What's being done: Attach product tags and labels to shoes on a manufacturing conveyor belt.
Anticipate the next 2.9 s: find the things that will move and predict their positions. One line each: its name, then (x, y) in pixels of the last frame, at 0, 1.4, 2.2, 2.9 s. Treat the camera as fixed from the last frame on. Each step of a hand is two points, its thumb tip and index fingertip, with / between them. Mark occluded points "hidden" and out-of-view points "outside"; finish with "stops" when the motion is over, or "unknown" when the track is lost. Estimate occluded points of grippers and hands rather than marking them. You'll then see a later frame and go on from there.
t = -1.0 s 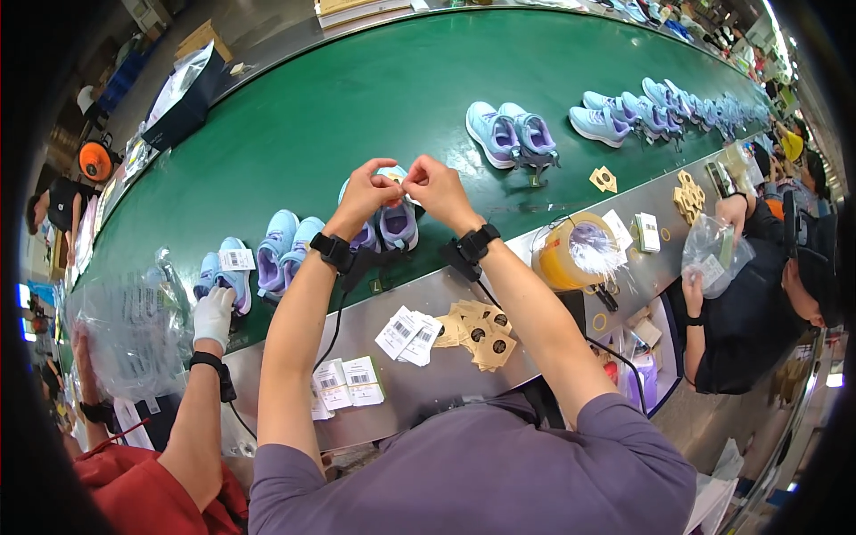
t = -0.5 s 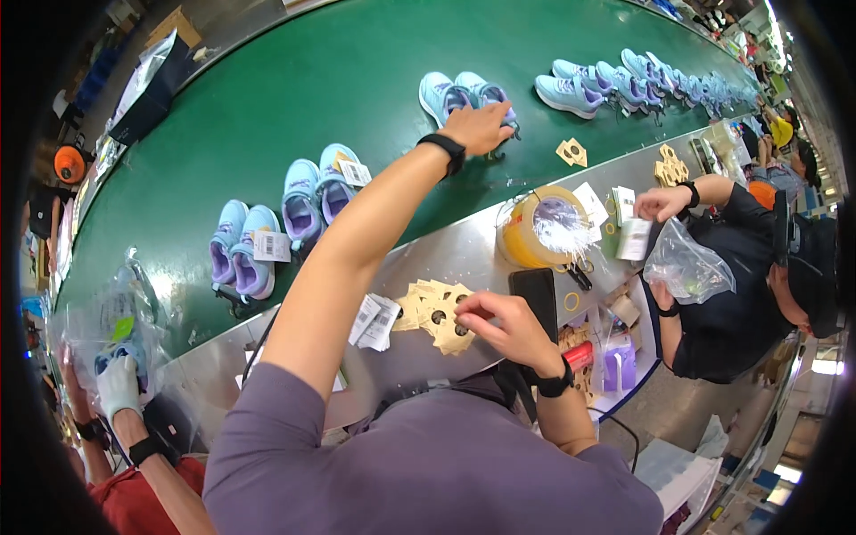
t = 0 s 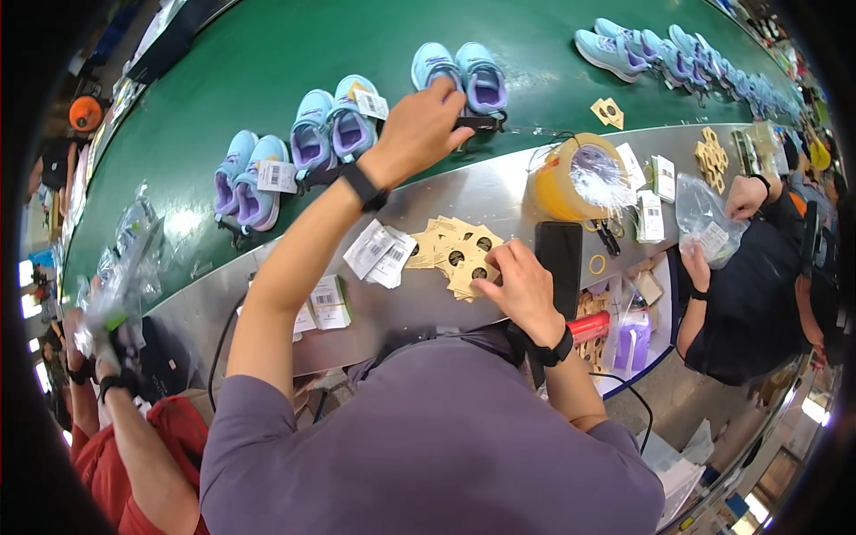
thin clear plastic tag fastener: hidden (653, 211) (686, 207) (681, 222)
left hand: (465, 131)/(458, 109) (552, 227)/(559, 219) (648, 186)/(656, 185) (603, 202)/(607, 191)
right hand: (484, 278)/(494, 261) (658, 223)/(654, 215) (690, 215)/(691, 214) (715, 232)/(713, 228)

